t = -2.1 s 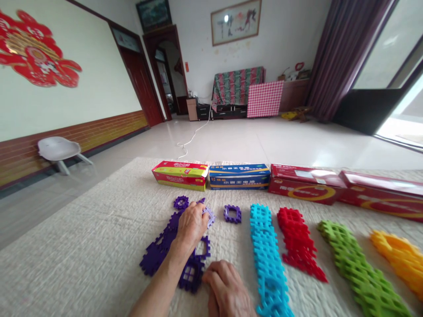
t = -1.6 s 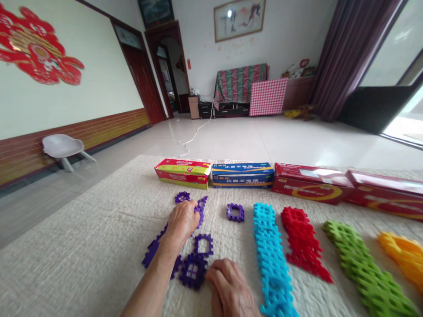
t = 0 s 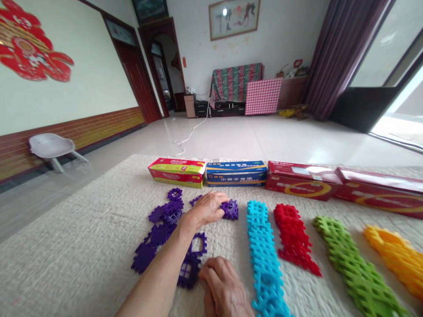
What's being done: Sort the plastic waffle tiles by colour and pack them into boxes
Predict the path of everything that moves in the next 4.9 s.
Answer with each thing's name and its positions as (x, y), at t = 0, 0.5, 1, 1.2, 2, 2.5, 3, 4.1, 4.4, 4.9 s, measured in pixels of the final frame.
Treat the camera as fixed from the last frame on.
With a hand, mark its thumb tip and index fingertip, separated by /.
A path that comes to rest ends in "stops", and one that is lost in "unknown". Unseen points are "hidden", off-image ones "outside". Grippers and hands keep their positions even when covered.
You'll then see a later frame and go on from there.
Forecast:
purple open-frame waffle tile: (198, 244) (198, 244) (200, 244) (201, 241) (231, 209) stops
purple open-frame waffle tile: hidden hidden hidden hidden hidden (183, 272) (183, 272) (183, 268) (186, 266) (204, 254)
left hand: (221, 210)/(232, 202) (198, 236)/(209, 226) (193, 254)/(206, 237) (193, 252)/(205, 236) (226, 213)/(237, 204) (154, 218)/(160, 209) (156, 219)/(160, 210) (167, 215)/(171, 209) stops
right hand: (210, 285)/(198, 282) (213, 288)/(198, 283) (212, 286)/(198, 284) (213, 286)/(199, 285) (209, 285)/(199, 282) (210, 282)/(196, 281) (199, 295)/(192, 266) (186, 288)/(186, 280) (192, 285)/(190, 279) (213, 251)/(216, 229)

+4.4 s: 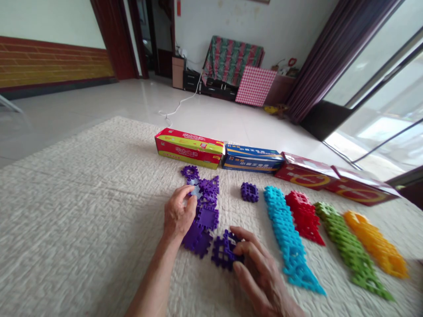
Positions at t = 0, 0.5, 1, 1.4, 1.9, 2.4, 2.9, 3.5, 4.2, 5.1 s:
purple open-frame waffle tile: (231, 247) (242, 234) (238, 224) (252, 201) (252, 199) (252, 199) (252, 199) (252, 199) hidden hidden
purple solid waffle tile: (207, 217) (207, 217) (207, 217) (207, 217) (207, 217) (209, 215) (237, 218) (233, 222) (250, 204) (251, 204)
right hand: (238, 263)/(234, 258) (248, 231)/(247, 211) (241, 235)/(237, 221) (258, 211)/(253, 190) (237, 220)/(229, 206) (219, 232)/(214, 217) (240, 219)/(238, 217) (239, 232)/(231, 216) (255, 212)/(249, 196) (226, 222)/(222, 212)

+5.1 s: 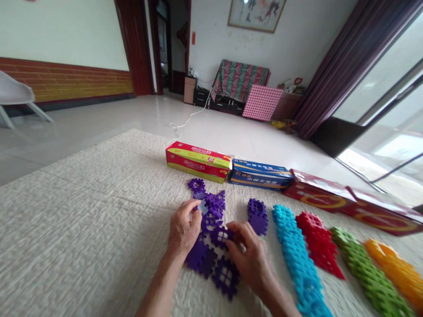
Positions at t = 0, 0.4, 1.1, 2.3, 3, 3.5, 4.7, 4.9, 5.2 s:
purple window waffle tile: (223, 236) (238, 243) (257, 227) (260, 228) (260, 228) (260, 228) hidden hidden hidden
purple window waffle tile: (226, 276) (226, 276) (226, 276) (227, 274) (234, 260) (238, 258) (260, 232) stops
right hand: (232, 241)/(228, 229) (251, 257)/(235, 234) (260, 240)/(258, 222) (232, 278)/(227, 259) (235, 272)/(227, 263) (238, 256)/(232, 247) (260, 241)/(258, 225) (260, 242)/(257, 226) (245, 256)/(236, 244)

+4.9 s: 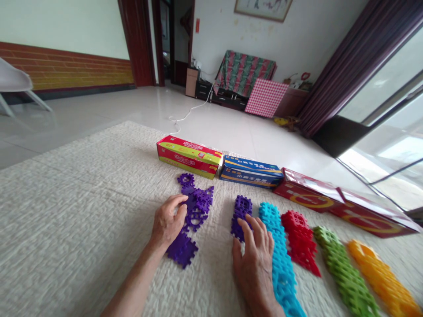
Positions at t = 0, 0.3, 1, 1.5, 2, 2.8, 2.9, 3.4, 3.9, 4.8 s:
purple solid waffle tile: (186, 253) (186, 253) (217, 237) (215, 240) (218, 255) (239, 235) (239, 236) (244, 238) stops
purple solid waffle tile: (176, 247) (176, 247) (176, 247) (176, 247) (176, 247) (176, 247) (176, 247) (176, 247) (176, 247) (192, 258)
bunch of purple waffle tiles: (199, 204) (199, 204) (199, 204) (199, 204) (199, 204) (199, 204) (199, 204) (200, 209) (198, 209) (206, 212)
left hand: (184, 204)/(188, 198) (182, 204)/(187, 198) (187, 204)/(189, 196) (187, 204)/(190, 197) (187, 204)/(190, 197) (188, 205)/(190, 198) (187, 205)/(190, 198) (186, 204)/(192, 200) (181, 195)/(182, 183) (195, 207)/(201, 200)
right hand: (241, 237)/(239, 222) (223, 250)/(216, 238) (222, 249)/(217, 229) (223, 250)/(213, 251) (223, 270)/(212, 262) (242, 244)/(236, 226) (243, 245)/(235, 227) (221, 261)/(211, 240) (202, 273)/(190, 256) (203, 274)/(196, 256)

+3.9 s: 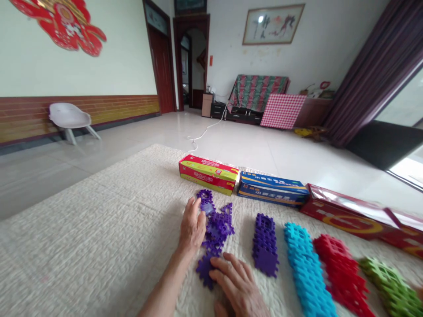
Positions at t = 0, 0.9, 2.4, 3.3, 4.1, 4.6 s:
purple solid waffle tile: (208, 269) (210, 271) (231, 270) (264, 269) stops
bunch of purple waffle tiles: (217, 226) (225, 230) (227, 242) (228, 236) (221, 232) (222, 232)
left hand: (200, 211)/(201, 199) (213, 224)/(219, 217) (230, 237)/(229, 223) (231, 240)/(233, 230) (209, 216)/(212, 216) (214, 221)/(217, 220)
right hand: (223, 299)/(210, 277) (224, 300)/(216, 276) (239, 292)/(238, 281) (276, 284)/(267, 264) (224, 269)/(219, 245) (218, 269)/(216, 245)

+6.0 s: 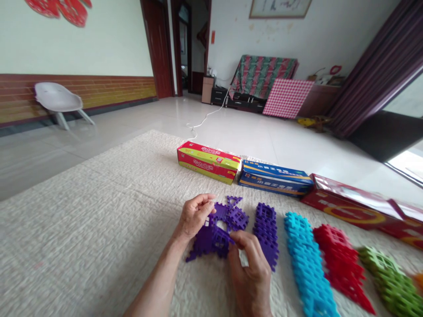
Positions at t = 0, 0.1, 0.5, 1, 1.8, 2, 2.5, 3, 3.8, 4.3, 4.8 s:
purple square waffle tile: (223, 235) (219, 238) (217, 244) (221, 249) (264, 259) (264, 262) (268, 265) (268, 265) (268, 265) (268, 265) hidden
purple window waffle tile: hidden hidden hidden hidden (221, 246) (221, 246) (221, 246) (217, 246) (229, 256) (226, 257) (241, 260)
left hand: (214, 202)/(215, 198) (214, 203)/(215, 199) (213, 203)/(215, 199) (217, 207)/(219, 202) (218, 208)/(219, 203) (218, 208)/(219, 203) (218, 208)/(219, 202) (218, 208)/(220, 203) (218, 208)/(219, 203) (211, 202)/(216, 197) (216, 209)/(223, 206)
right hand: (236, 245)/(231, 239) (235, 248)/(224, 243) (220, 262)/(215, 239) (220, 263)/(215, 243) (265, 271)/(267, 248) (268, 275)/(265, 248) (263, 278)/(255, 257) (229, 264)/(218, 247) (232, 263)/(231, 240) (232, 272)/(223, 247) (243, 274)/(241, 254)

